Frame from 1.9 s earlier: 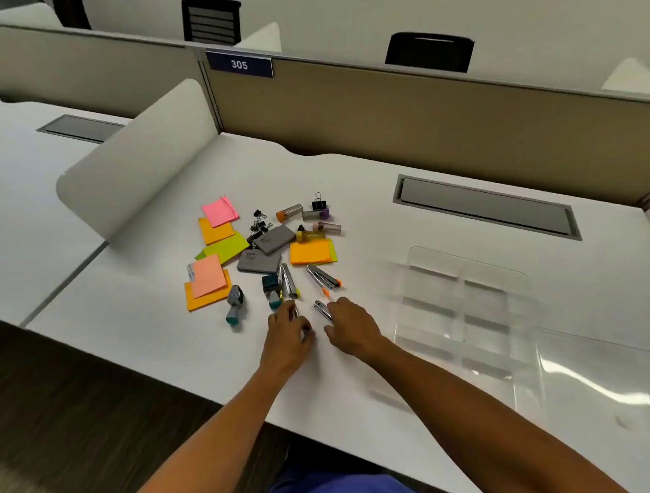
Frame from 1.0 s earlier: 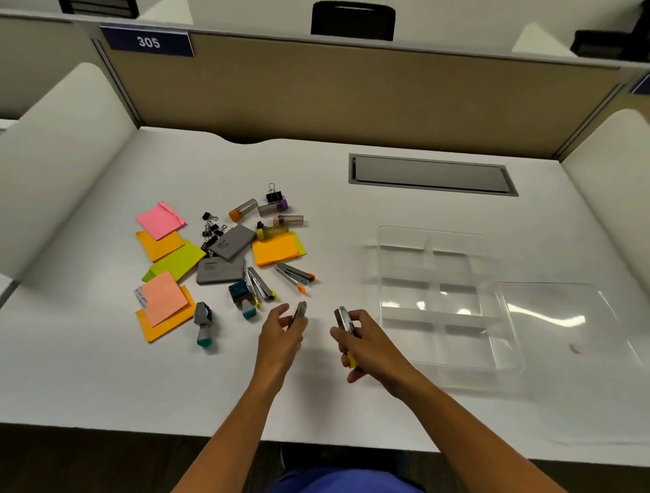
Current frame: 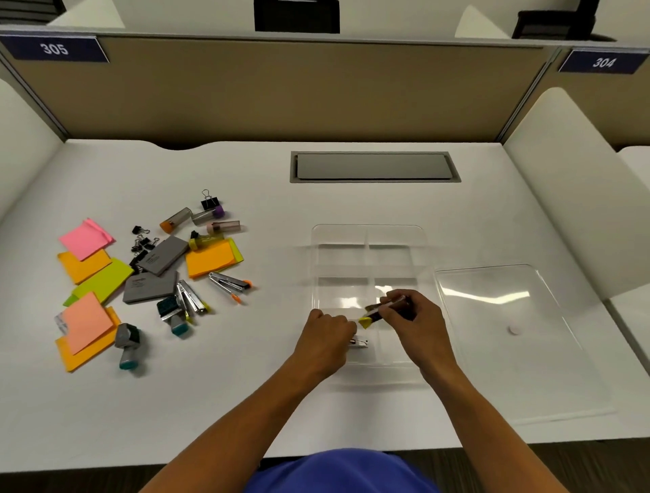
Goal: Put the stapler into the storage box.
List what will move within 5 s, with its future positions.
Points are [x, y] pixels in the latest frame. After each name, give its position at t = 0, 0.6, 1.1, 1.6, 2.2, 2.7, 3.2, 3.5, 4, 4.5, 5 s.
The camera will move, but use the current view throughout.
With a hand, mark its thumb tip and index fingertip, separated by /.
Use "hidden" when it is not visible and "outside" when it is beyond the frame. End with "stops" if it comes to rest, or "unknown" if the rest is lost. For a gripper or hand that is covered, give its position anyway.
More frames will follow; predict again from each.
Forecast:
blue-tipped stapler: [353, 342] [339, 352] [339, 352] [339, 352] [339, 352] [339, 352] [339, 352] [339, 352] [339, 352] [339, 352] hidden
yellow-tipped stapler: [382, 310] [350, 315] [342, 320] [347, 330] [338, 327] [352, 332] stops
yellow-tipped stapler: [191, 299] [191, 299] [191, 299] [191, 299] [191, 299] [191, 299] [191, 299] [191, 288] [221, 290] [312, 320] [350, 348]
orange-tipped stapler: [230, 285] [230, 285] [230, 285] [230, 285] [230, 285] [230, 285] [230, 285] [232, 283] [276, 267] [367, 298] [386, 306]
left hand: [346, 340]/[350, 335] [312, 325]/[303, 305] [308, 323]/[304, 310] [308, 324]/[304, 311] [301, 322]/[294, 314] [227, 318]/[216, 309] [204, 317]/[209, 286] [198, 323]/[212, 294] [227, 293]/[223, 267] [312, 332]/[309, 305] [334, 347]/[339, 327]
right hand: [380, 308]/[384, 298] [350, 323]/[349, 311] [340, 321]/[342, 315] [347, 332]/[348, 326] [336, 321]/[328, 313] [242, 288]/[235, 265] [217, 299]/[229, 266] [229, 296]/[243, 285] [282, 267]/[295, 241] [357, 306]/[367, 278] [371, 310]/[381, 281]

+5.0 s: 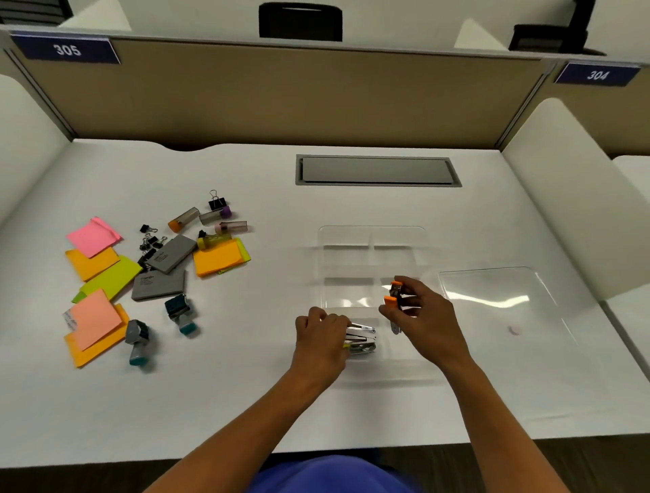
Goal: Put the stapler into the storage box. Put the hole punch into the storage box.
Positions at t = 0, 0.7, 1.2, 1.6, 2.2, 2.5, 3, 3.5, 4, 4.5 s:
orange-tipped stapler: [395, 304] [347, 326] [353, 327] stops
gray and teal hole punch: [137, 343] [137, 343] [137, 343] [137, 343] [137, 343] [139, 337] [143, 323] [272, 286] [381, 309] [433, 318]
gray and teal hole punch: [181, 314] [181, 314] [181, 314] [181, 314] [181, 314] [181, 313] [200, 306] [333, 281] [443, 304] [482, 319]
left hand: [342, 345]/[347, 326] [306, 322]/[298, 309] [223, 325]/[216, 317] [167, 337]/[150, 324] [162, 341]/[114, 336] [156, 344]/[122, 335] [149, 334]/[146, 334] [268, 300]/[263, 291] [396, 307]/[390, 291] [437, 334]/[433, 309]
right hand: [380, 307]/[390, 280] [348, 334]/[341, 309] [336, 318]/[331, 297] [246, 318]/[245, 297] [169, 338]/[170, 286] [161, 338]/[163, 285] [191, 320]/[197, 297] [329, 288]/[322, 274] [448, 312]/[449, 296] [490, 320]/[492, 304]

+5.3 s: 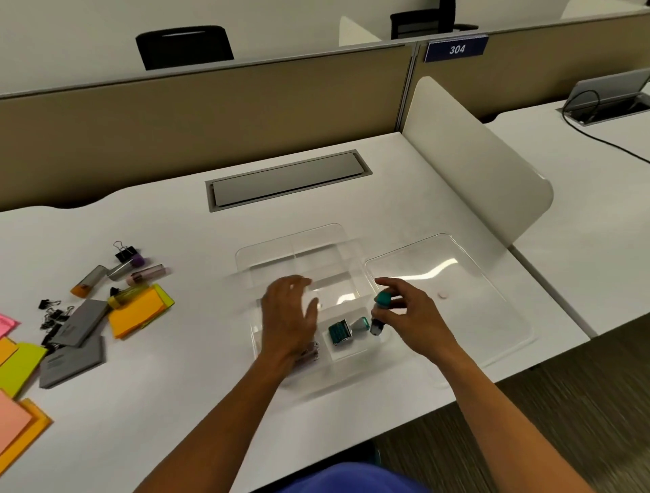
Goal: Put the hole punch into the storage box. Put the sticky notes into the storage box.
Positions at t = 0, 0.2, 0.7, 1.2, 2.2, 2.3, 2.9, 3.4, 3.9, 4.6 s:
gray and teal hole punch: [381, 310] [358, 309] [351, 335] [349, 347] hidden hidden hidden hidden hidden hidden
peach and orange sticky notes: [14, 427] [14, 427] [14, 427] [14, 427] [14, 427] [14, 427] [14, 427] [2, 419] [7, 436] [20, 437]
left hand: [316, 301]/[309, 282] [283, 315]/[269, 294] [281, 320]/[267, 301] [282, 320]/[267, 300] [111, 385]/[81, 379] [74, 396]/[42, 395] [8, 411]/outside outside [4, 436]/[3, 412] [43, 442]/[9, 419]
right hand: [373, 311]/[375, 284] [346, 317]/[350, 296] [345, 315]/[367, 328] [352, 317]/[366, 325] [156, 345]/[163, 334] [136, 350]/[143, 340] [56, 365]/[67, 353] [110, 318]/[123, 307] [130, 309]/[145, 294] [123, 326]/[159, 285]

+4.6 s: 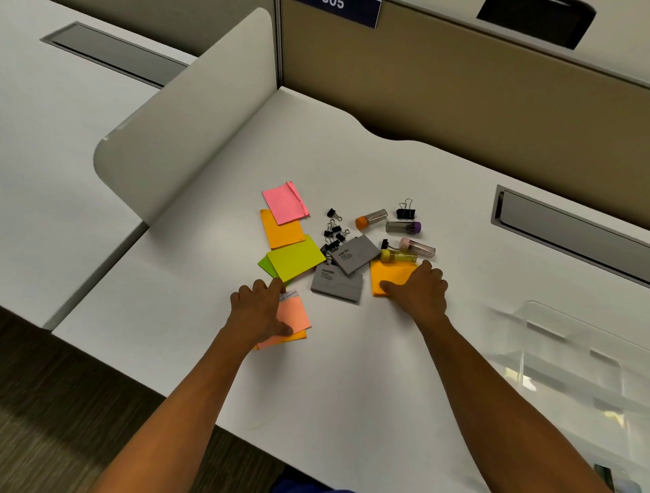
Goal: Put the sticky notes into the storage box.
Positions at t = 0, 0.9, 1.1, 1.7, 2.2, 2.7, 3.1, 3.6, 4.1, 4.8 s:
peach and orange sticky notes: [287, 318] [334, 326] [374, 331] [608, 412] [621, 441] [615, 455] [615, 455] hidden hidden hidden
orange and green sticky notes: [392, 276] [432, 297] [486, 309] outside outside [633, 420] [574, 395] [536, 389] stops
left hand: [292, 331]/[277, 291] [329, 312]/[315, 299] [357, 311]/[346, 288] [542, 352]/[533, 333] [553, 377]/[557, 368] [546, 367]/[554, 360] [550, 378]/[546, 364] [536, 358]/[541, 353] [486, 347]/[496, 345] [365, 308]/[364, 299]
right hand: [381, 283]/[423, 268] [440, 301]/[461, 285] [500, 316]/[518, 301] outside outside outside [595, 409]/[616, 390] [573, 416]/[590, 374] [582, 404]/[610, 361] [430, 315]/[444, 277]

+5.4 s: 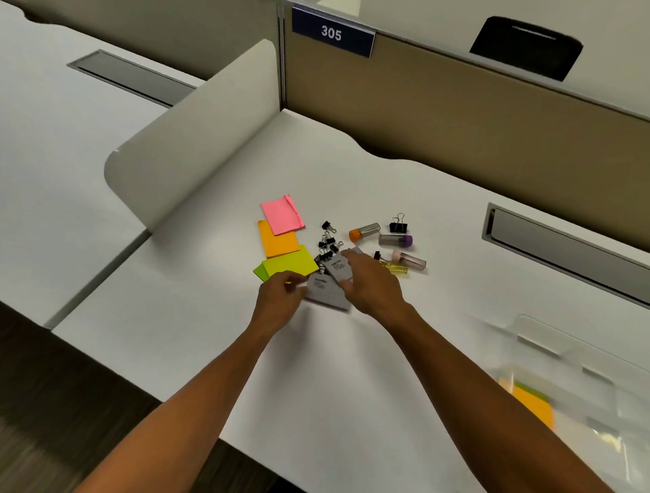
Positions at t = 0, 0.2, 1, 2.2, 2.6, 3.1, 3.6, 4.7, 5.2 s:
pink and orange sticky notes: [280, 225] [280, 225] [280, 221] [278, 217] [246, 211] [230, 209] [231, 215] [412, 316] [463, 335]
lime green sticky notes: [288, 263] [288, 263] [272, 269] [272, 272] [269, 272] [269, 278] [279, 281] [512, 346] [560, 408]
left hand: [305, 287]/[303, 280] [285, 266]/[287, 263] [277, 230]/[253, 219] [275, 221]/[267, 219] [252, 214]/[237, 212] [236, 213]/[221, 210] [234, 217]/[225, 214] [412, 328]/[399, 290] [458, 344]/[449, 306]
right hand: [339, 280]/[343, 252] [314, 263]/[318, 239] [269, 277]/[287, 228] [266, 281]/[292, 252] [266, 280]/[285, 251] [263, 285]/[277, 256] [272, 275]/[285, 258] [527, 331]/[516, 330] [559, 391]/[555, 374]

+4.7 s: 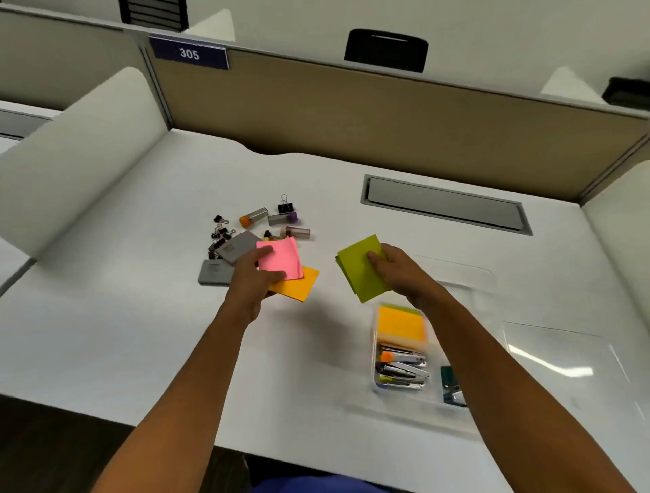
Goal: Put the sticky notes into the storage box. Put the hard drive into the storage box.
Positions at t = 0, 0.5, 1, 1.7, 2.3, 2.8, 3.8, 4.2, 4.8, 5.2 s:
pink and orange sticky notes: [286, 267] [343, 273] [349, 278] [394, 289] [411, 294] [412, 301] [404, 316] [393, 314] [393, 314] hidden
lime green sticky notes: [364, 268] [422, 313] [407, 321] [424, 328] [424, 328] [424, 328] hidden hidden hidden hidden
left hand: [288, 277]/[275, 249] [330, 282]/[321, 254] [334, 287]/[326, 261] [382, 302]/[361, 248] [388, 306]/[376, 259] [388, 301]/[385, 265] [371, 300]/[367, 289] [339, 306]/[334, 293] [245, 285]/[237, 269] [228, 285]/[220, 259]
right hand: [372, 253]/[372, 258] [419, 300]/[419, 289] [402, 319]/[396, 296] [396, 281]/[392, 287] [417, 285]/[407, 274] [407, 289]/[401, 288] [417, 307]/[410, 299] [376, 289]/[378, 283] [266, 282]/[258, 254] [249, 255]/[231, 228]

